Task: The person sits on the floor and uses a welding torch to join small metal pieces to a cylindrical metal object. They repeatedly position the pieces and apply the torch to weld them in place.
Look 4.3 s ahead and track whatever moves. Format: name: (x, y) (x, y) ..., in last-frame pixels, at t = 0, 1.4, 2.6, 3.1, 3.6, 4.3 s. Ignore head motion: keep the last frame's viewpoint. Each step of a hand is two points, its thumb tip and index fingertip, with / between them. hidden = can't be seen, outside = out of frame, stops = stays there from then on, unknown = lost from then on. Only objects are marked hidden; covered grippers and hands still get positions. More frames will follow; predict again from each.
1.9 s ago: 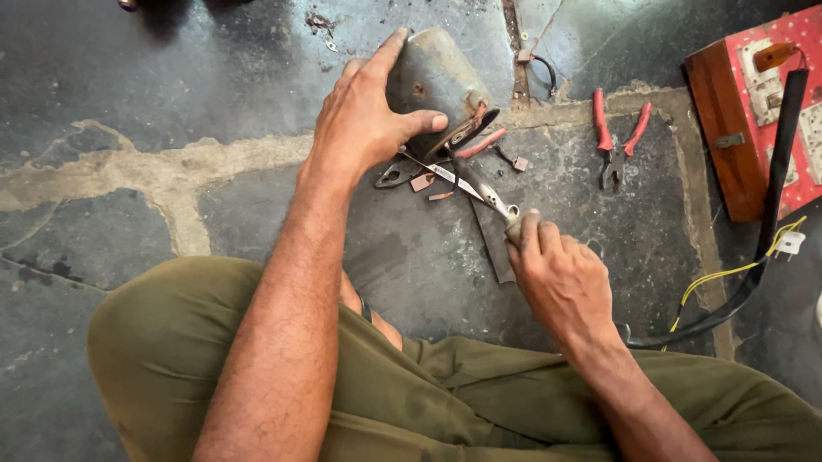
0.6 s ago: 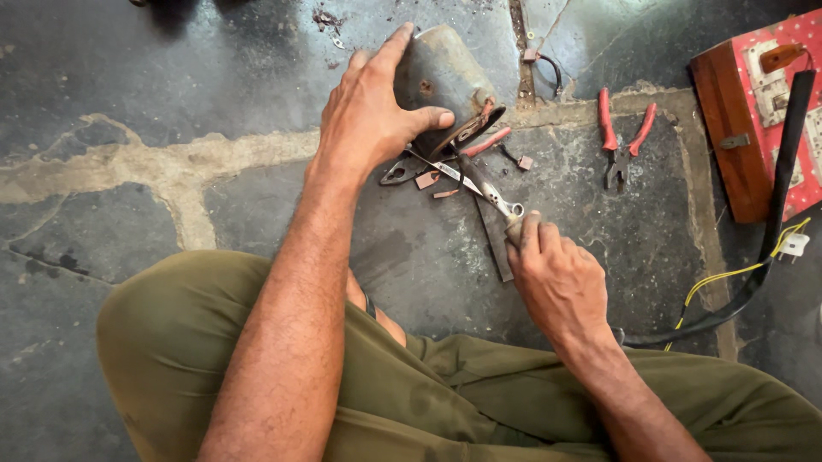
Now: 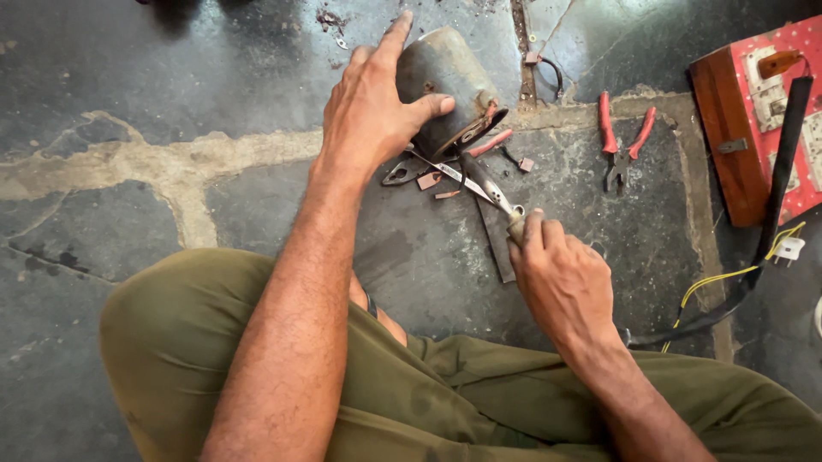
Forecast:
grey cylindrical metal motor housing: (448, 85) (466, 98) (458, 101) (461, 102) (466, 93) (466, 93)
left hand: (448, 109)/(400, 11) (449, 173)/(438, 28) (439, 176)/(432, 27) (447, 183)/(433, 27) (403, 146)/(377, 131) (445, 193)/(445, 173)
right hand: (511, 241)/(537, 216) (518, 250)/(519, 222) (517, 259)/(532, 215) (512, 248)/(523, 226) (529, 247)/(534, 224) (531, 251)/(529, 230)

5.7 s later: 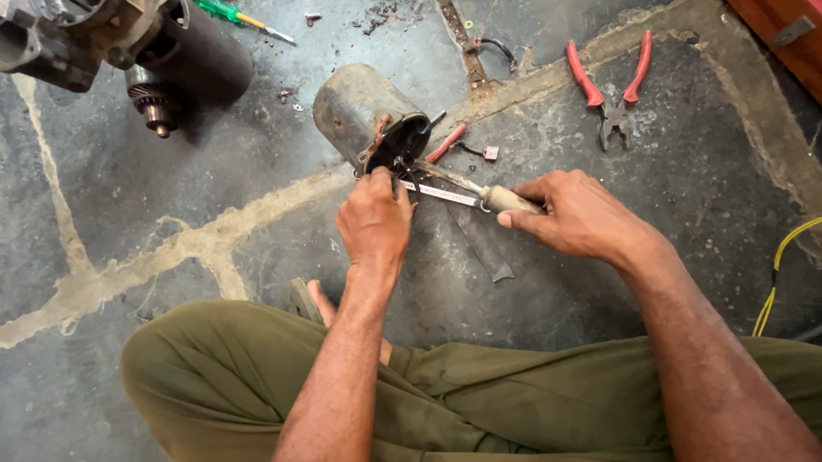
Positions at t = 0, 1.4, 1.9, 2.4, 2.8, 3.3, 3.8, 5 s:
left hand: (402, 185)/(386, 182) (396, 175)/(387, 183) (397, 173)/(388, 180) (399, 173)/(389, 181) (398, 171)/(389, 180) (387, 198)/(384, 184) (397, 181)/(382, 188) (398, 201)/(382, 205)

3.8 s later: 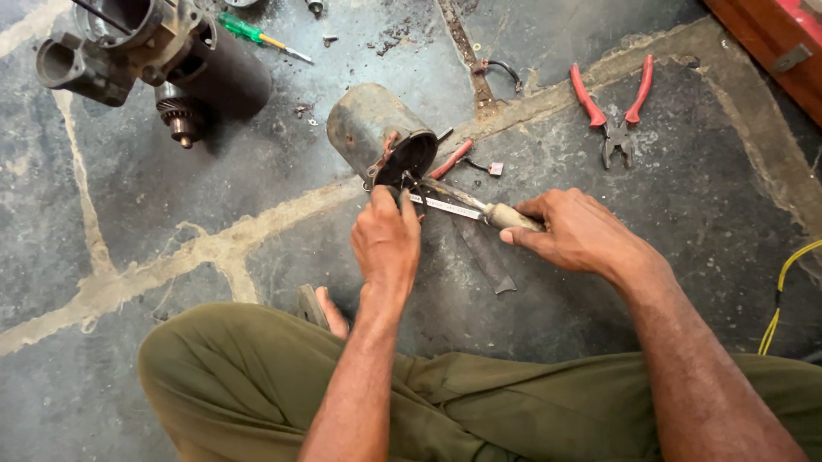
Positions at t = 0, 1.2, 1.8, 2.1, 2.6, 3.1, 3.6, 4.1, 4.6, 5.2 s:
grey cylindrical metal motor housing: (380, 136) (380, 136) (371, 120) (371, 120) (375, 122) (376, 125) (370, 124) (371, 126) (368, 126) (376, 131)
wooden-handled soldering iron: (493, 213) (493, 216) (488, 222) (494, 219) (490, 218) (492, 220) (489, 212) (486, 213) (504, 178) (566, 231)
thin solder wire: (403, 185) hidden (343, 119) (345, 125) (352, 123) (354, 128) (352, 127) (355, 126) (352, 123) (375, 165)
left hand: (405, 192)/(391, 199) (406, 212)/(390, 215) (382, 138)/(351, 86) (385, 144)/(357, 96) (389, 146)/(363, 96) (390, 149)/(365, 99) (390, 148)/(363, 97) (390, 148)/(364, 100) (393, 147)/(349, 86) (401, 180)/(333, 89)
right hand: (506, 237)/(515, 218) (501, 244)/(517, 222) (490, 252)/(517, 242) (495, 249)/(519, 230) (489, 245)/(515, 227) (494, 249)/(514, 221) (504, 244)/(519, 202) (502, 244)/(516, 208) (524, 209)/(545, 178) (568, 263)/(596, 233)

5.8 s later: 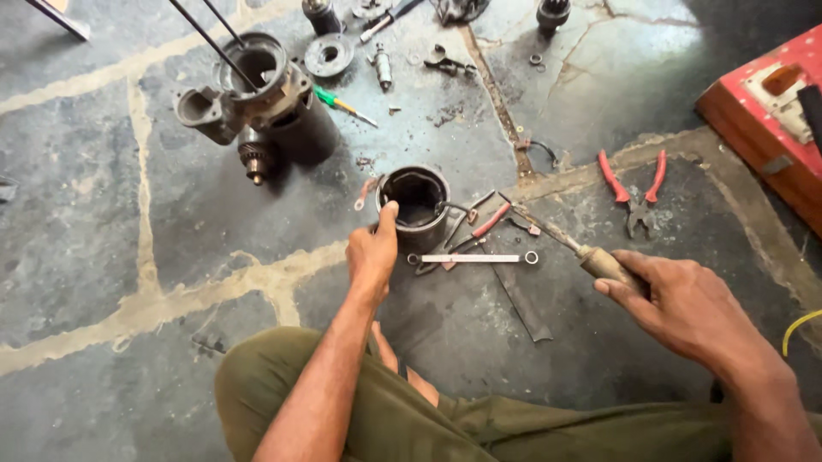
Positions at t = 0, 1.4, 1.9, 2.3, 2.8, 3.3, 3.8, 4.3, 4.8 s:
grey cylindrical metal motor housing: (415, 205) (421, 205) (414, 198) (430, 239) (424, 243) (465, 189) (472, 209) (478, 200) (468, 196)
wooden-handled soldering iron: (588, 257) (585, 250) (595, 243) (611, 233) (617, 227) (621, 212) (639, 239) (581, 288) (562, 274)
thin solder wire: hidden (424, 202) (384, 195) hidden hidden hidden hidden (436, 201) (431, 224)
left hand: (389, 205)/(387, 235) (411, 209)/(413, 198) (404, 224)/(370, 162) (429, 271)/(383, 256) (397, 230)/(398, 222) (444, 192)/(433, 151) (450, 243)/(425, 172) (465, 235)/(437, 157) (461, 239)/(409, 173)
right hand: (596, 281)/(612, 259) (594, 278)/(620, 252) (601, 271)/(628, 243) (616, 262)/(635, 234) (624, 256)/(639, 229) (624, 243)/(639, 225) (650, 270)/(674, 238) (587, 313)/(602, 288) (577, 299)/(587, 276)

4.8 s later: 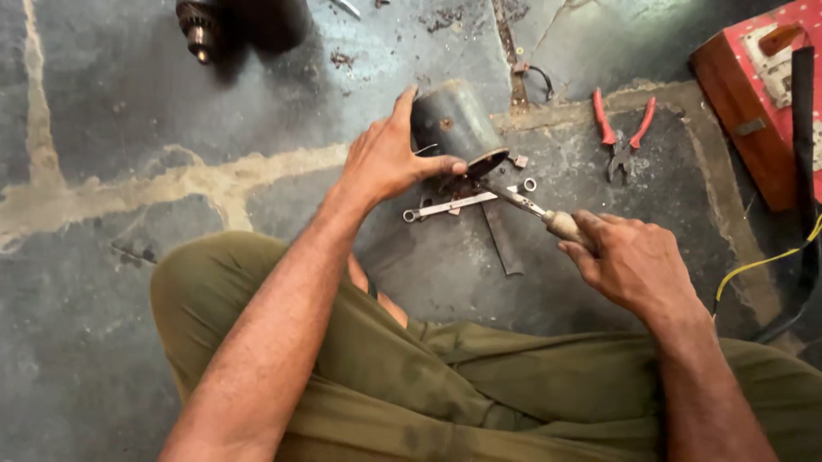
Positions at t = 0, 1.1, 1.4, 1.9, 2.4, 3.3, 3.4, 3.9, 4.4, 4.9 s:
thin solder wire: (426, 149) (472, 274) (477, 264) (482, 249) (485, 242) hidden hidden hidden hidden hidden
left hand: (462, 171)/(407, 84) (459, 219)/(452, 207) (467, 209)/(460, 206) (461, 202)/(451, 199) (458, 192)/(452, 195) (463, 198)/(457, 201) (464, 198)/(457, 201) (464, 195)/(459, 197) stops
right hand: (566, 246)/(576, 225) (578, 244)/(586, 220) (574, 243)/(585, 221) (578, 242)/(587, 217) (573, 237)/(580, 198) (569, 243)/(581, 206) stops

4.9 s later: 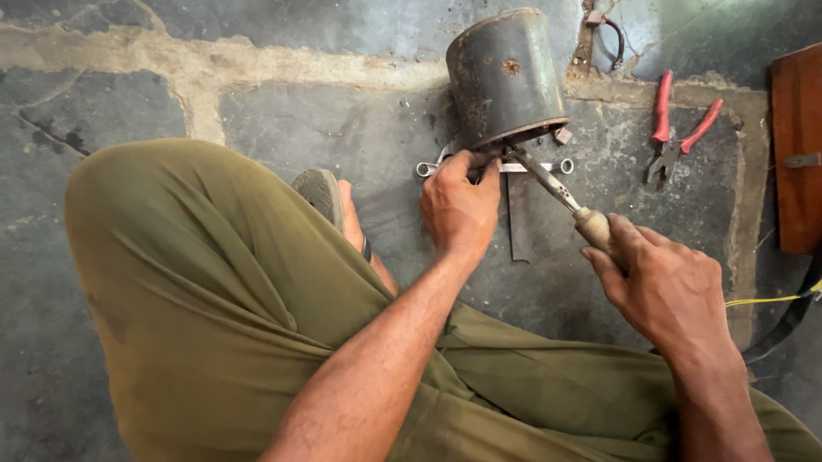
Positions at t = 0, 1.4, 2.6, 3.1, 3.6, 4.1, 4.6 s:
left hand: (494, 161)/(484, 161) (500, 150)/(486, 156) (481, 187)/(474, 179) (493, 163)/(484, 159) (491, 159)/(483, 158) stops

